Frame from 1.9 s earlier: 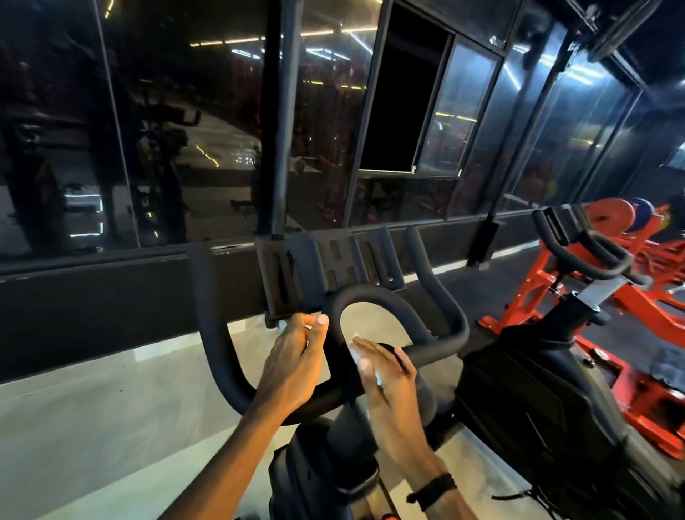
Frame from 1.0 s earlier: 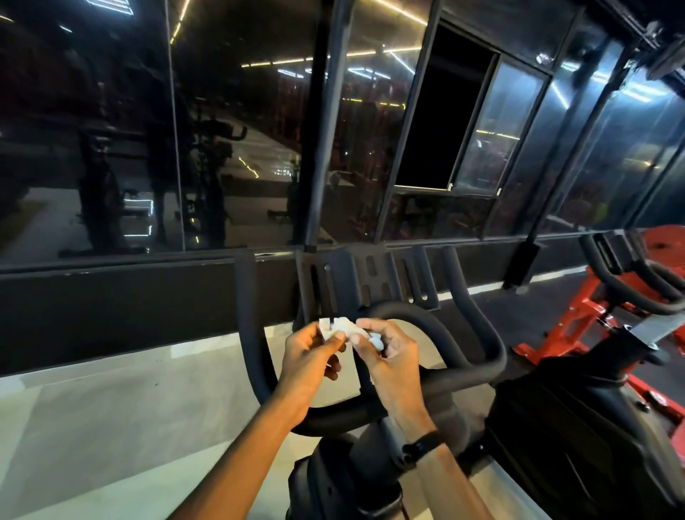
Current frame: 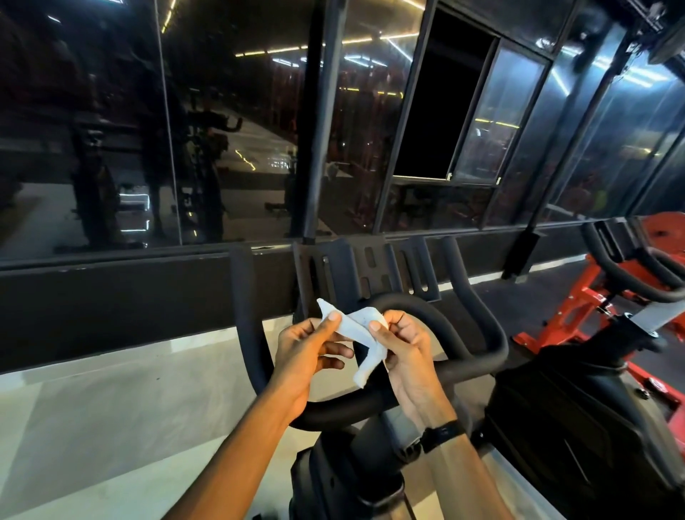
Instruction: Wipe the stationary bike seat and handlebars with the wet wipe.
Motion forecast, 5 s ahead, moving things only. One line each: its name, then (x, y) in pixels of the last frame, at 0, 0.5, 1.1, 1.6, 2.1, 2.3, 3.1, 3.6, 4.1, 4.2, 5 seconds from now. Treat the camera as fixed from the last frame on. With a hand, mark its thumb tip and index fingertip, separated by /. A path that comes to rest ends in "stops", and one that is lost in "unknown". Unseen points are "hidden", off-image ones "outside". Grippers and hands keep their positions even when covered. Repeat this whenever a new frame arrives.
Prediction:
white wet wipe: (359, 332) (358, 339) (349, 340) (352, 340) (341, 367) (358, 365) (367, 338) (368, 339) (369, 333) (369, 297) (369, 315)
left hand: (336, 316)/(344, 329) (326, 312)/(342, 317) (353, 340)/(350, 331) (345, 343)/(342, 328) (351, 354)/(362, 341) (347, 334)/(359, 332) (338, 323)/(346, 299) (344, 301)/(350, 299) (349, 315)/(346, 287) (349, 290)/(344, 247) (336, 304)/(349, 274)
right hand: (369, 324)/(373, 324) (375, 326)/(379, 315) (376, 327)/(380, 306) (420, 320)/(434, 297) (346, 336)/(348, 330) (362, 314)/(375, 332) (377, 333)/(377, 322) (381, 315)/(381, 292) (391, 320)/(391, 288) (393, 297)/(396, 254) (393, 309)/(394, 295)

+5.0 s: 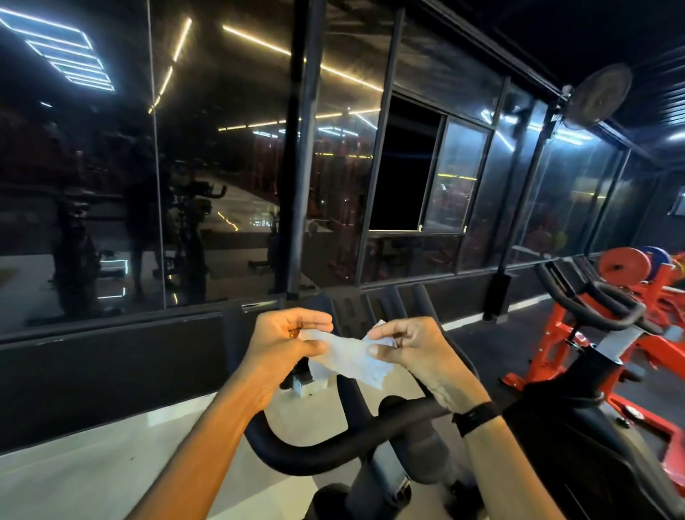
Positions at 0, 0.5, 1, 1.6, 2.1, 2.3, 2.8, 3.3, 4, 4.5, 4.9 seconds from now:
white wet wipe: (348, 357) (359, 389) (364, 400) (332, 424) (339, 403) (299, 484) outside stops
left hand: (319, 351)/(329, 323) (343, 367)/(336, 377) (360, 427)/(357, 418) (299, 392)/(314, 398) (306, 387)/(313, 391) (312, 385)/(312, 387) (322, 386)/(318, 379) (336, 385)/(325, 377) (311, 382)/(307, 375) (110, 519)/(98, 508) (140, 505)/(135, 490)
right hand: (369, 352)/(368, 339) (372, 352)/(391, 369) (372, 398)/(368, 387) (326, 402)/(364, 345) (327, 401)/(357, 341) (328, 371)/(357, 318) (374, 324)/(399, 314) (367, 325)/(384, 316) (316, 357)/(324, 331) (108, 489)/(116, 477) (160, 494)/(162, 482)

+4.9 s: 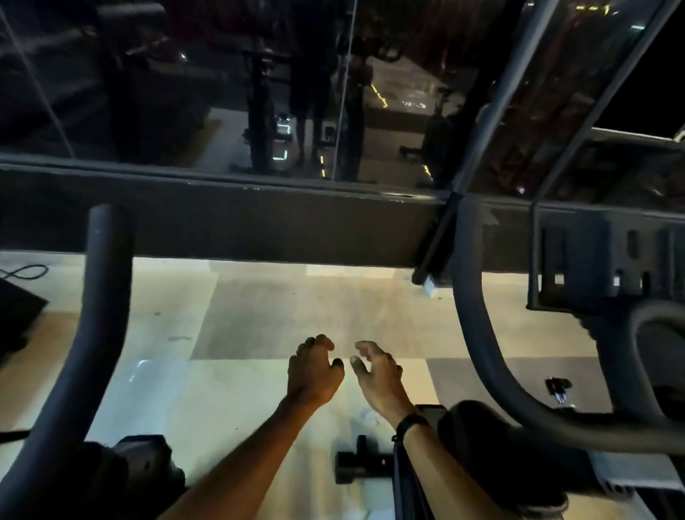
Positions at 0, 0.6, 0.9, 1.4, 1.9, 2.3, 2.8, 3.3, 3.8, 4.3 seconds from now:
white wet wipe: (372, 409) (372, 409) (372, 409) (372, 409) (372, 409) (359, 385) (385, 305) (424, 220) (535, 136) (628, 162)
left hand: (336, 357)/(331, 343) (356, 300)/(352, 294) (365, 304)/(366, 302) (359, 335)/(360, 335) (357, 394)/(362, 389) (356, 378)/(359, 373) (370, 304)/(374, 301) (418, 223)/(419, 224) (521, 129)/(528, 136) (614, 173)/(605, 171)
right hand: (353, 357)/(352, 346) (367, 297)/(366, 295) (386, 308)/(384, 305) (367, 351)/(367, 358) (364, 404)/(372, 409) (356, 385)/(357, 388) (388, 295)/(387, 299) (429, 214)/(426, 210) (543, 134)/(539, 128) (654, 162)/(642, 151)

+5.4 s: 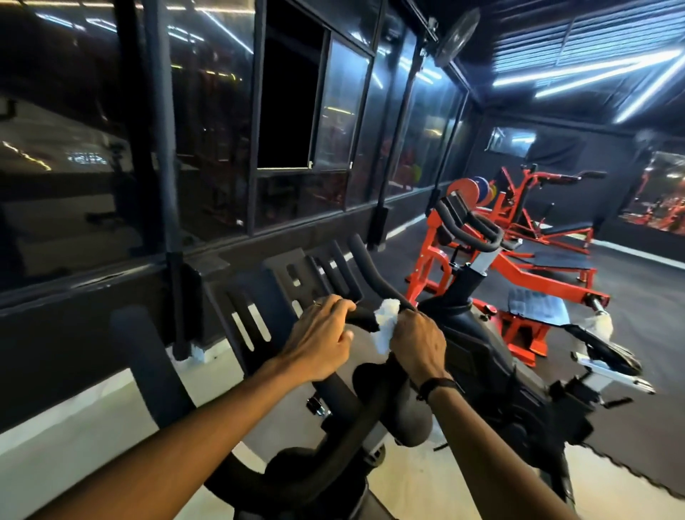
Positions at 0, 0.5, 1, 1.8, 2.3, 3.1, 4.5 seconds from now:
white wet wipe: (385, 324) (369, 357) (367, 347) outside outside hidden outside
left hand: (351, 328)/(355, 303) (357, 323)/(349, 293) (341, 330)/(346, 297) outside outside unknown
right hand: (398, 328)/(397, 329) (387, 365)/(387, 375) (390, 363)/(398, 369) outside outside unknown

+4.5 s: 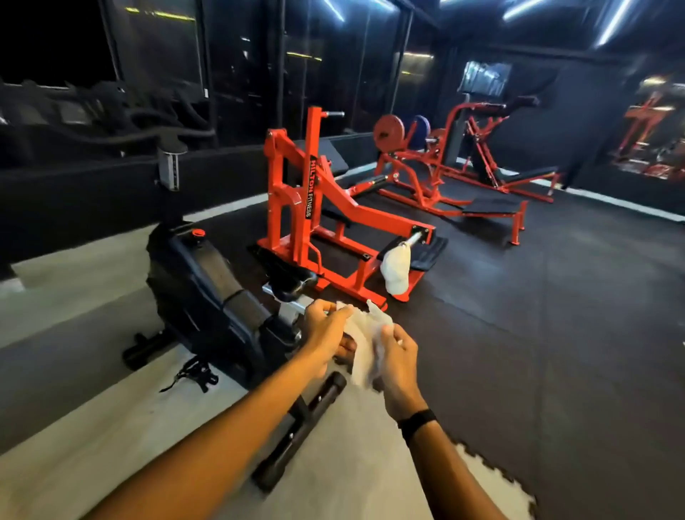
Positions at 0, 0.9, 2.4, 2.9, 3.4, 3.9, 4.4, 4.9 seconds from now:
white wet wipe: (365, 339) (323, 237) (260, 263) (278, 260) (301, 272) (287, 261) (261, 246) (257, 247)
left hand: (349, 308)/(344, 314) (289, 227)/(301, 235) (264, 275)/(264, 295) (260, 282)/(259, 299) (253, 285)/(259, 301) (252, 283)/(256, 301) (253, 282)/(256, 299) (253, 278)/(260, 295)
right hand: (382, 326)/(367, 319) (325, 240)/(323, 244) (270, 276)/(271, 281) (295, 275)/(275, 264) (320, 287)/(302, 279) (286, 265)/(276, 256) (267, 263)/(255, 247) (259, 265)/(249, 263)

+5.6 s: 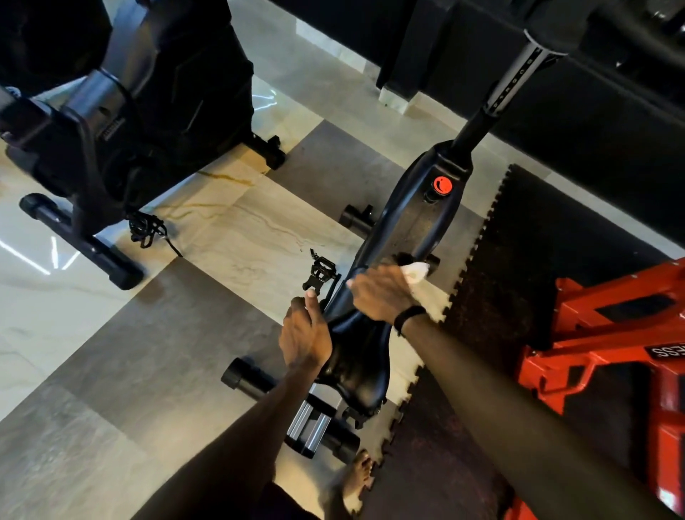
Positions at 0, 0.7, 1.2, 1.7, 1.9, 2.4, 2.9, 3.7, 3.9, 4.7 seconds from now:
white wet wipe: (413, 273) hidden hidden (302, 366) (326, 382) (335, 385) (378, 380) (395, 351) (417, 279) hidden
left hand: (310, 291)/(312, 307) (303, 290)/(310, 303) (295, 293)/(307, 302) (275, 298)/(287, 306) (296, 293)/(308, 302) (307, 294)/(307, 304) (309, 300)/(297, 304) (309, 297)/(301, 304) (308, 298)/(299, 305) (257, 299)/(270, 314)
right hand: (357, 288)/(361, 293) (327, 338)/(328, 328) (344, 302)/(354, 315) (303, 390)/(286, 364) (340, 403)/(314, 382) (340, 400)/(322, 381) (364, 392)/(387, 363) (368, 363)/(394, 342) (370, 289)/(411, 274) (317, 316)/(337, 325)

